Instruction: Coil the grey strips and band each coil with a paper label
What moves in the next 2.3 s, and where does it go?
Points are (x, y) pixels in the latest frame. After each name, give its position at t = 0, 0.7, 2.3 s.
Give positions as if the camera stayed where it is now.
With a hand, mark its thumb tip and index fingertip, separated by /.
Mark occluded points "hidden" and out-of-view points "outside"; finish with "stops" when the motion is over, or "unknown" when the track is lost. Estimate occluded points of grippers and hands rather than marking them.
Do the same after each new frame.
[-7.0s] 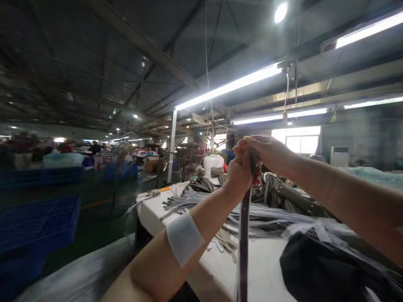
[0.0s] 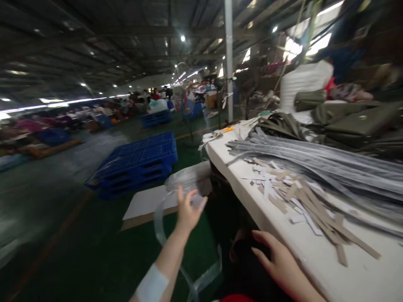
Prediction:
long translucent white sleeve: (165, 231) (261, 247) outside
left hand: (214, 199)/(207, 197) (263, 248)/(246, 221) outside
right hand: (254, 249)/(250, 235) (269, 262)/(268, 233) outside

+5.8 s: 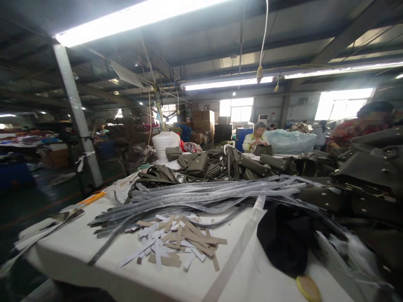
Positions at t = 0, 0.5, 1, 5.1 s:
long translucent white sleeve: hidden (179, 271) hidden (209, 264)

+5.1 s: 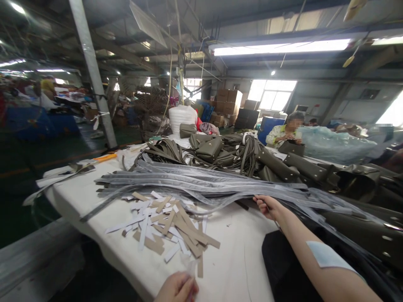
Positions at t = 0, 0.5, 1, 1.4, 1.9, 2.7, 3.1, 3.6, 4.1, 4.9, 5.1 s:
long translucent white sleeve: (191, 270) (177, 295) outside outside outside outside outside outside outside outside outside
pair of olive-grey straps: (249, 199) (273, 204) (366, 225) outside outside outside (232, 301) outside outside outside outside
left hand: (196, 277)/(196, 297) (193, 285)/(194, 301) outside outside outside outside outside outside outside outside outside

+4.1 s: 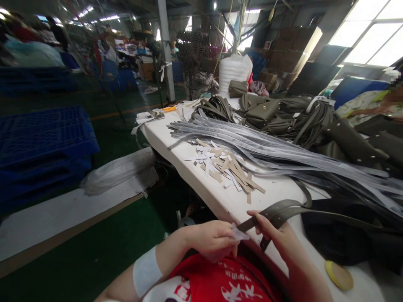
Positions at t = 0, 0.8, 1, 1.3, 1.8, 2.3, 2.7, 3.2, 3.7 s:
long translucent white sleeve: (239, 234) (217, 239) (212, 238) (213, 242) (217, 244) (222, 251) (216, 254) (223, 245) (233, 226)
pair of olive-grey straps: (283, 211) (269, 210) (305, 227) (306, 228) (304, 224) (295, 216) (272, 213) (267, 210) (265, 206)
left hand: (241, 244)/(235, 261) (238, 224)/(235, 240) (236, 231)/(231, 243) (239, 234)/(234, 247) (241, 242)/(236, 256) (246, 258)/(239, 258) (247, 233)/(245, 250) (246, 225)/(241, 245) (236, 225)/(239, 208)
right hand: (258, 215)/(249, 213) (246, 218)/(238, 232) (345, 221)/(296, 210) (365, 234)/(307, 215) unknown

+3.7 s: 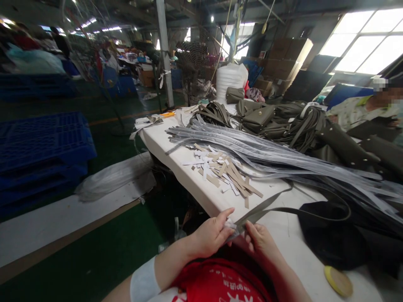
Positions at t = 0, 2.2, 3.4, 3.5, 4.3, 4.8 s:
long translucent white sleeve: (229, 231) (227, 250) hidden hidden (248, 239) (251, 236)
pair of olive-grey straps: (261, 211) (326, 237) (275, 211) (273, 221) (281, 231) (288, 229)
left hand: (233, 230)/(236, 212) (235, 245)/(222, 263) (250, 221)/(243, 244) (252, 224)/(246, 248) (253, 224)/(241, 244) (257, 222)/(249, 244)
right hand: (245, 221)/(244, 245) (308, 244)/(290, 259) (261, 215)/(245, 215) (261, 220)/(245, 218) (295, 214)/(285, 228) (306, 211)/(295, 220)

